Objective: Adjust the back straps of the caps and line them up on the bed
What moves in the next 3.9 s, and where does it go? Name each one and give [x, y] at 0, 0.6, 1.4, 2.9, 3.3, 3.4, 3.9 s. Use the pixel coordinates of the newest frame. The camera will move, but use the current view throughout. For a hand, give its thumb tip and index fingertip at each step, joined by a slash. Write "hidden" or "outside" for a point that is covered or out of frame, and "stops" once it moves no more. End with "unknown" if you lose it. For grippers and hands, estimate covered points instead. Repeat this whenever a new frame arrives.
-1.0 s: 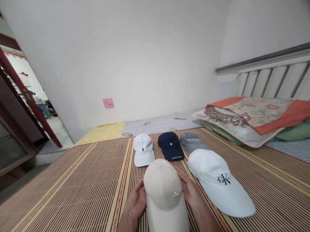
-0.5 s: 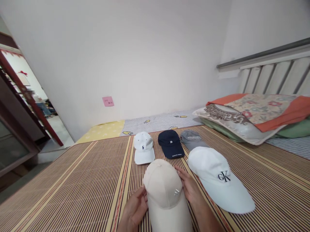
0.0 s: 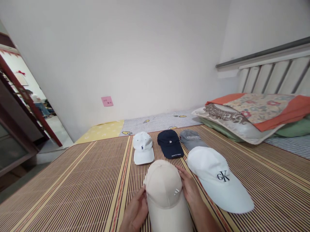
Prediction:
left hand: [148, 185]/[152, 183] [152, 190]/[153, 186] [151, 188]/[150, 182] [150, 187]/[147, 183] unknown
right hand: [177, 171]/[176, 167] [177, 170]/[176, 167] [178, 170]/[177, 168] [182, 175]/[181, 172] unknown

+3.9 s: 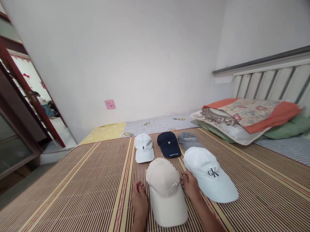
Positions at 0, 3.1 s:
left hand: [140, 185]/[142, 183] [144, 204]/[145, 211]
right hand: [184, 175]/[180, 175] [193, 210]/[184, 197]

